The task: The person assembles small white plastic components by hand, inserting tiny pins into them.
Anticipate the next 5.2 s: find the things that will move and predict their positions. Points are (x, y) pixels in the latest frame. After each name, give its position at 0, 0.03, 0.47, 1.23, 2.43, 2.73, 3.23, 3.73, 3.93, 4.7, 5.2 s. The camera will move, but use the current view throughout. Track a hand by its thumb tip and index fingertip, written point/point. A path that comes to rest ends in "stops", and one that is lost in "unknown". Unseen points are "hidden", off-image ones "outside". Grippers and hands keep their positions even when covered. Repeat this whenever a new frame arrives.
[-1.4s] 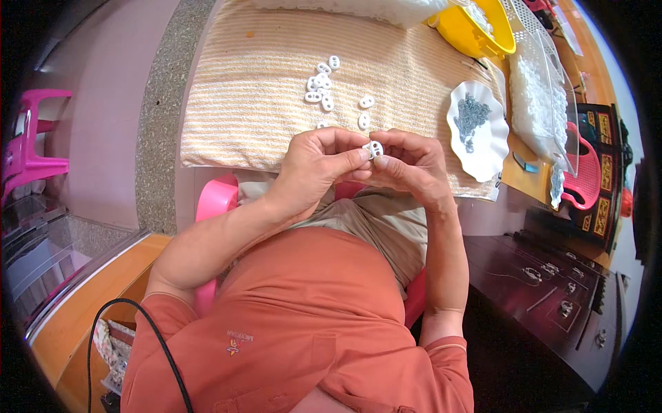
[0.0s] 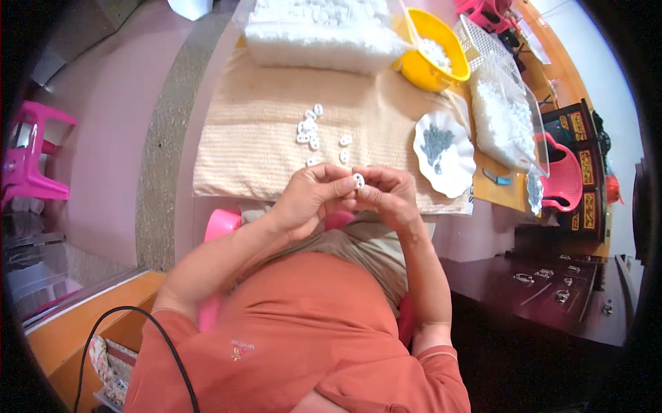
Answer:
right hand: (361, 190)/(355, 172) (360, 190)/(354, 172) (354, 193)/(350, 175) (349, 184)/(353, 170) stops

